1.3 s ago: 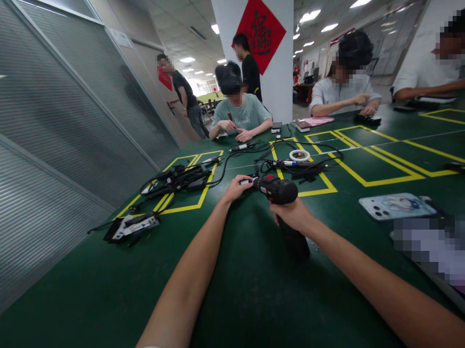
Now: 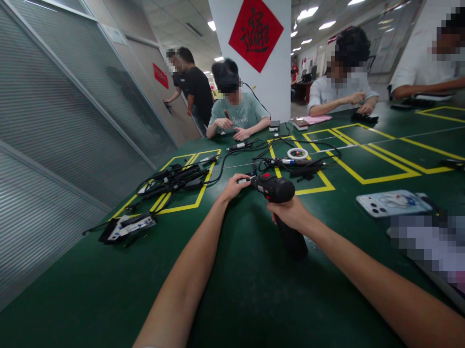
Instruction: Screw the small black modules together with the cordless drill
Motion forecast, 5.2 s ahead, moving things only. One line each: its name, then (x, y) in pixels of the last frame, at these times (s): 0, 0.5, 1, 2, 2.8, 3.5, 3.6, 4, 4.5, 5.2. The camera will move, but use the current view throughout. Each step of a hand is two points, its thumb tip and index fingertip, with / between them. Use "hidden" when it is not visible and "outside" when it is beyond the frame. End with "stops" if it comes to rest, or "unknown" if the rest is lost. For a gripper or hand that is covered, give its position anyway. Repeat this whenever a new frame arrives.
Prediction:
black cordless drill: (283, 204) (283, 204) (284, 204) (283, 205) (283, 205) (296, 202) (295, 203) (289, 205) stops
right hand: (269, 208)/(269, 207) (270, 208)/(270, 210) (269, 208)/(272, 213) (269, 208)/(271, 211) (269, 207)/(270, 209) (280, 206)/(278, 206) (279, 207)/(277, 208) (275, 209)/(273, 210) stops

